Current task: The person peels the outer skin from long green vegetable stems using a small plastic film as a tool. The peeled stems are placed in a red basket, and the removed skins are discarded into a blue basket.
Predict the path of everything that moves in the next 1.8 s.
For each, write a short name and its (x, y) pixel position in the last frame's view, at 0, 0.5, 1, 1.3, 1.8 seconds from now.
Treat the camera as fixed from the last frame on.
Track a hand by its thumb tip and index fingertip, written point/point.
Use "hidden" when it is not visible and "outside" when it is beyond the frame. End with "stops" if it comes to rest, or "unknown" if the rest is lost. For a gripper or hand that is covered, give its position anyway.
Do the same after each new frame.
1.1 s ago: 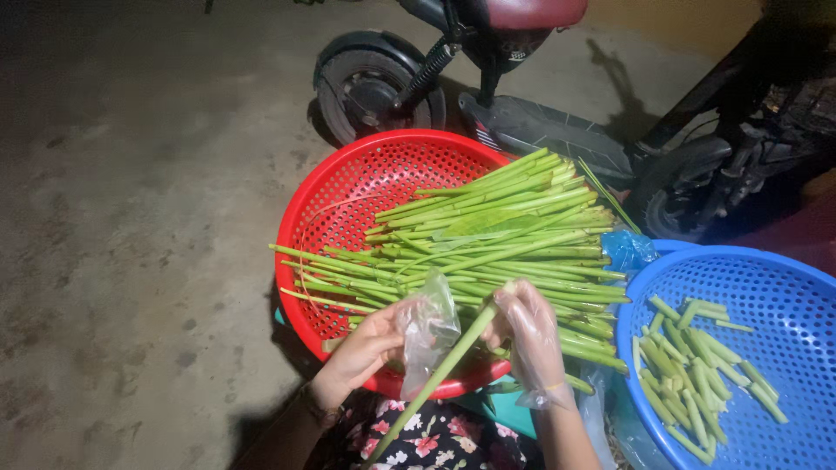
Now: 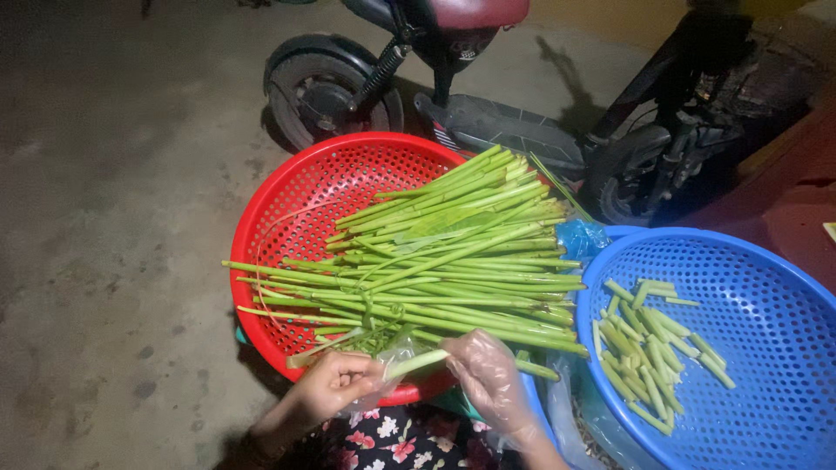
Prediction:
long green vegetable stem: (389, 375) (391, 386) (375, 376) (373, 383) (393, 368)
clear plastic film: (392, 364) (404, 369) (385, 359) (388, 362) (400, 345)
short green stem piece: hidden (447, 355) (509, 342) (500, 348) (468, 327)
left hand: (375, 385)/(388, 376) (400, 383)/(410, 380) (378, 375)/(388, 376) (377, 377)/(388, 379) (392, 377)/(399, 373)
right hand: (448, 361)/(445, 347) (467, 341)/(447, 330) (524, 340)/(513, 322) (469, 345)/(475, 318) (440, 319)/(443, 320)

